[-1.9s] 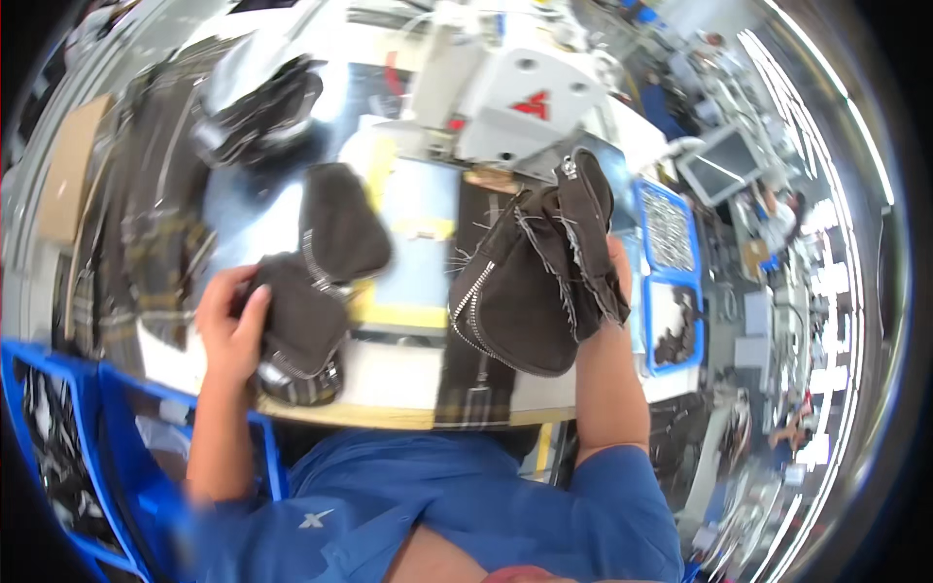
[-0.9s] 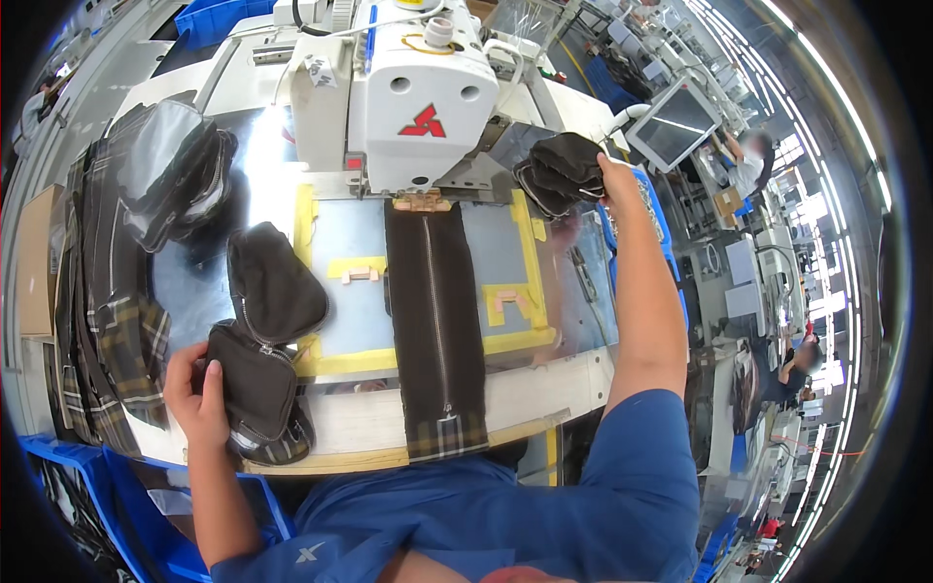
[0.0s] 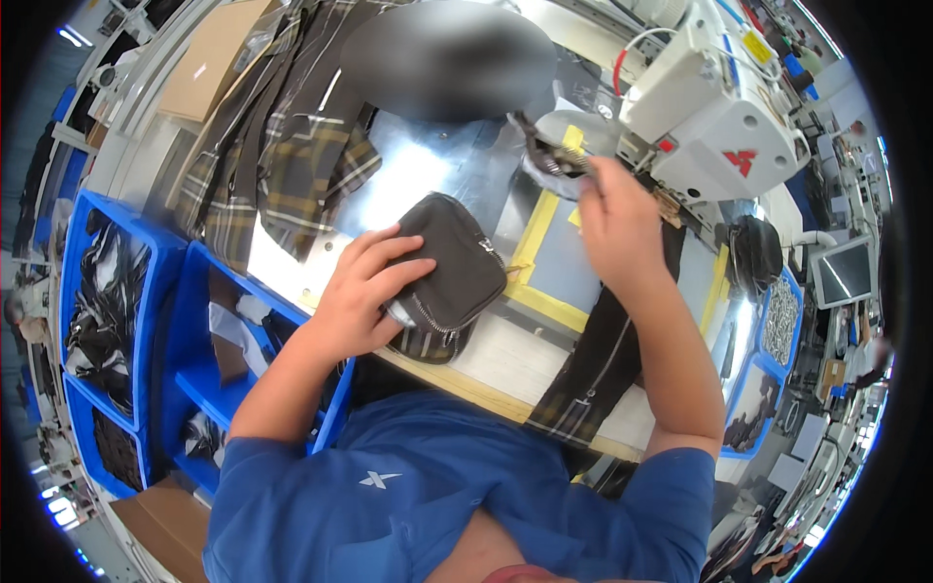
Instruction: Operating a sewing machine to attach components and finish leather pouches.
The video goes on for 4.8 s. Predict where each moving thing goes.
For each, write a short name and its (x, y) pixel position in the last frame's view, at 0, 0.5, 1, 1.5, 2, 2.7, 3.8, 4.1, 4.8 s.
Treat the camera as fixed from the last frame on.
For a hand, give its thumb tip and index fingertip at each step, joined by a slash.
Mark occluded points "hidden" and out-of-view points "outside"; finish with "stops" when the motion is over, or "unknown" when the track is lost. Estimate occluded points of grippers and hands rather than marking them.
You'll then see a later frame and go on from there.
dark brown zippered pouch: (554, 152) (506, 254) (561, 229) (564, 236) (805, 237) hidden hidden hidden hidden
small stack of dark brown zippered pouches: (446, 262) (484, 286) (518, 293) (545, 276) (805, 254) hidden hidden hidden hidden
dark pouch with plaid panel: (429, 341) (429, 341) (429, 341) (429, 341) (429, 341) (420, 372) (335, 399) (303, 367) (464, 252)
brown pouch with pale gray lining: hidden hidden hidden hidden hidden hidden (276, 334) (356, 392) (486, 303)
left hand: (406, 304)/(424, 258) (438, 280)/(447, 252) (470, 319)/(484, 291) (495, 316)/(497, 280) (417, 320)/(387, 278) (276, 284)/(278, 294) (260, 340)/(251, 318) (214, 353)/(217, 354) (209, 441)/(207, 448)
right hand: (579, 198)/(574, 171) (523, 302)/(525, 247) (585, 258)/(580, 228) (559, 338)/(583, 260) (794, 272)/(812, 259) (469, 398)/(432, 339) (388, 372)/(372, 351) (378, 382)/(368, 365) (501, 305)/(504, 266)

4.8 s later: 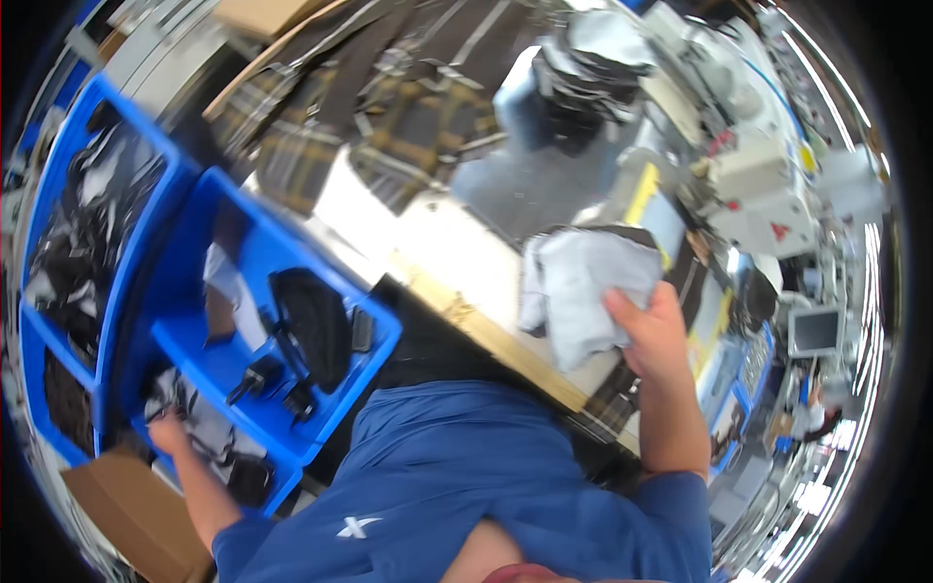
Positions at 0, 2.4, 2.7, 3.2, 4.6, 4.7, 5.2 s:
small dark leather tab: hidden hidden (726, 412) (724, 420) (678, 268) stops
left hand: (169, 406)/(166, 413) (659, 283)/(676, 261) (640, 303)/(677, 260) (651, 320)/(678, 274) (661, 305)/(677, 278) (662, 305)/(679, 276) (662, 304)/(681, 270)
right hand: (607, 297)/(603, 265) (745, 380)/(743, 386) (726, 413)/(725, 420) (724, 426)/(726, 423) (678, 289)/(685, 271) stops

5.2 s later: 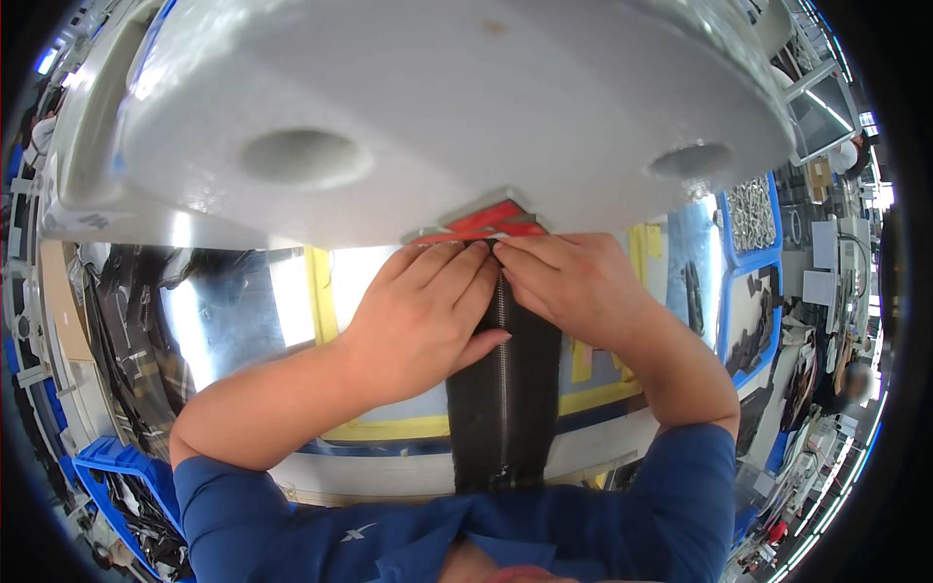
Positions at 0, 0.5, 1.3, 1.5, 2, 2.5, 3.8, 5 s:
small dark leather tab: (493, 246) (495, 241) (466, 226) (464, 229) (462, 230) (465, 231) hidden (496, 240)
silver metal D-ring: hidden hidden hidden hidden hidden hidden (749, 203) (501, 251)
left hand: (493, 335)/(491, 265) (483, 337)/(487, 266) (469, 322)/(452, 249) (466, 325)/(451, 251) (462, 333)/(445, 257) (463, 332)/(449, 257) (487, 336)/(495, 269) (483, 344)/(498, 269)
right hand: (516, 282)/(506, 254) (520, 286)/(512, 263) (497, 267)/(481, 244) (496, 266)/(481, 241) (493, 269)/(475, 243) (496, 276)/(481, 244) (742, 219)/(740, 203) (522, 248)/(520, 238)

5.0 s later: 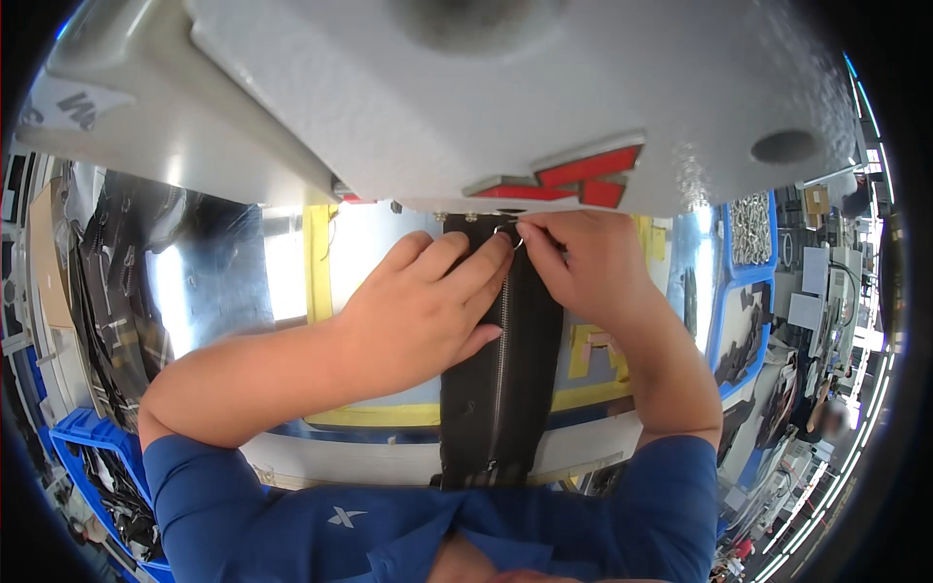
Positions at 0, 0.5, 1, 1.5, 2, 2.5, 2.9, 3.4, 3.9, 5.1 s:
small dark leather tab: (504, 226) (517, 216) (509, 218) (506, 219) (487, 211) hidden hidden hidden hidden hidden
left hand: (480, 333)/(505, 255) (490, 332)/(508, 245) (485, 324)/(499, 242) (480, 316)/(500, 240) (470, 313)/(470, 235) (459, 310)/(456, 236) (457, 309)/(452, 232) (475, 311)/(466, 226) (477, 352)/(453, 228) (469, 343)/(448, 219)
right hand: (530, 236)/(529, 226) (533, 235)/(529, 220) (528, 251)/(520, 221) (528, 249)/(522, 224) (508, 231)/(504, 214) (500, 232)/(491, 222) (503, 241)/(482, 222) (502, 266)/(489, 216) (462, 298)/(478, 220) (457, 293)/(477, 214)

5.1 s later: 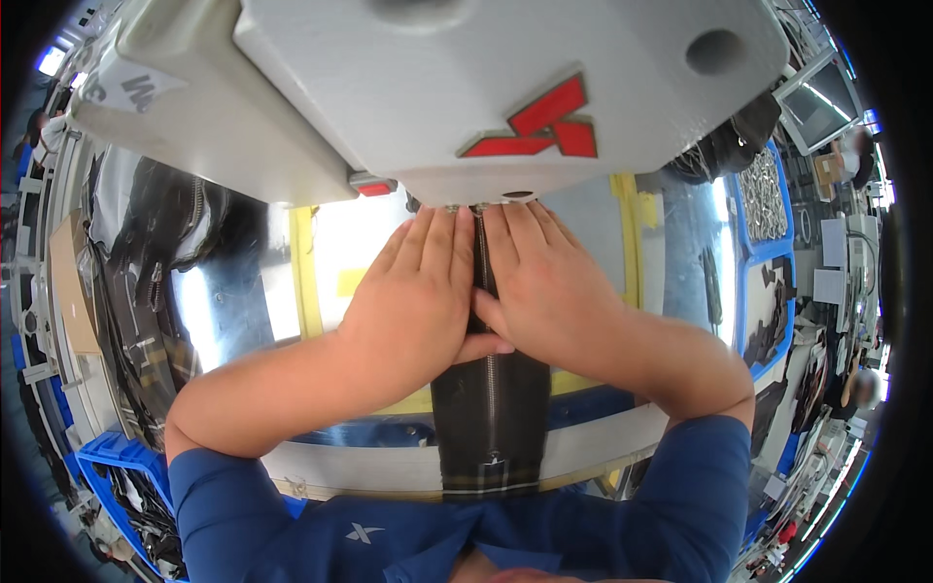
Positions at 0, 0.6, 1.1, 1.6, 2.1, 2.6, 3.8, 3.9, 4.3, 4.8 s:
zippered pouch with pale gray lining: (120, 187) (120, 187) (120, 187) (120, 187) (120, 187) (121, 200) (490, 328) (486, 330) (488, 351) (483, 366)
left hand: (493, 343)/(463, 222) (493, 341)/(463, 217) (482, 327)/(464, 215) (484, 328)/(472, 212) (493, 330)/(458, 209) (113, 245)/(103, 231) (448, 276)/(450, 248) (444, 273)/(447, 249) (449, 294)/(458, 280) (467, 318)/(470, 299)
right hand: (478, 294)/(490, 215) (478, 300)/(494, 214) (480, 300)/(496, 210) (480, 298)/(499, 212) (484, 289)/(491, 205) (471, 277)/(493, 198) (517, 279)/(525, 260) (519, 273)/(529, 262) (512, 300)/(516, 286) (502, 315)/(505, 300)

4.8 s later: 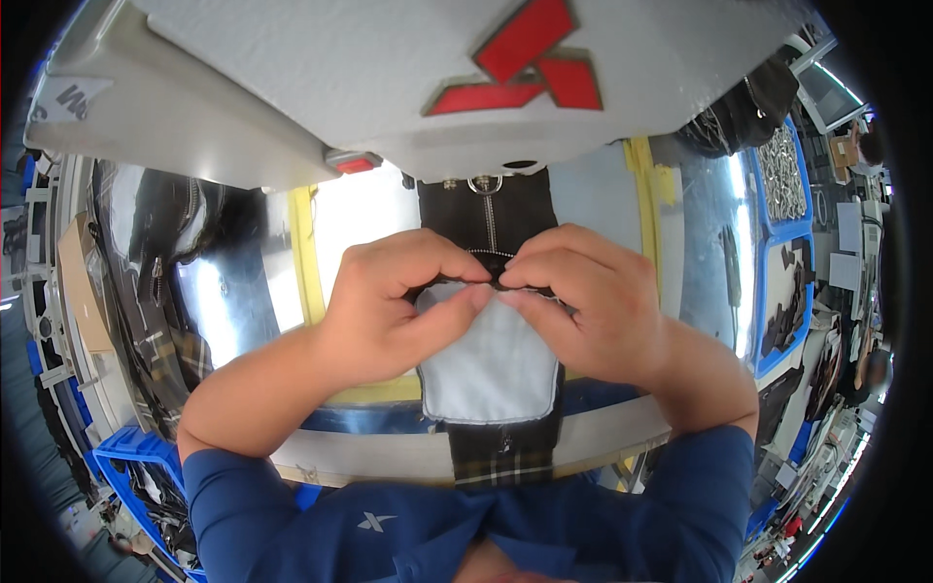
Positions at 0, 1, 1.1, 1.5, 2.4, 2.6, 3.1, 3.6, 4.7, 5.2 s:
zippered pouch with pale gray lining: (490, 350) (493, 351) (493, 351) (491, 352) (479, 255) (474, 256) (468, 249) (460, 238) (488, 246) (493, 246)
left hand: (475, 298)/(477, 278) (467, 289)/(472, 276) (468, 289)/(472, 276) (473, 286)/(475, 277) (422, 185)/(415, 163) (413, 183)/(412, 164) (400, 187)/(404, 161) (409, 176)/(404, 149) (422, 189)/(415, 156) (418, 189)/(419, 165)
right hand: (511, 294)/(513, 279) (515, 286)/(515, 275) (514, 286)/(515, 277) (512, 280)/(513, 274) (509, 159)/(517, 164) (499, 159)/(509, 166) (493, 156)/(511, 162) (488, 157)/(502, 159) (508, 152)/(525, 154) (513, 155)/(529, 155)

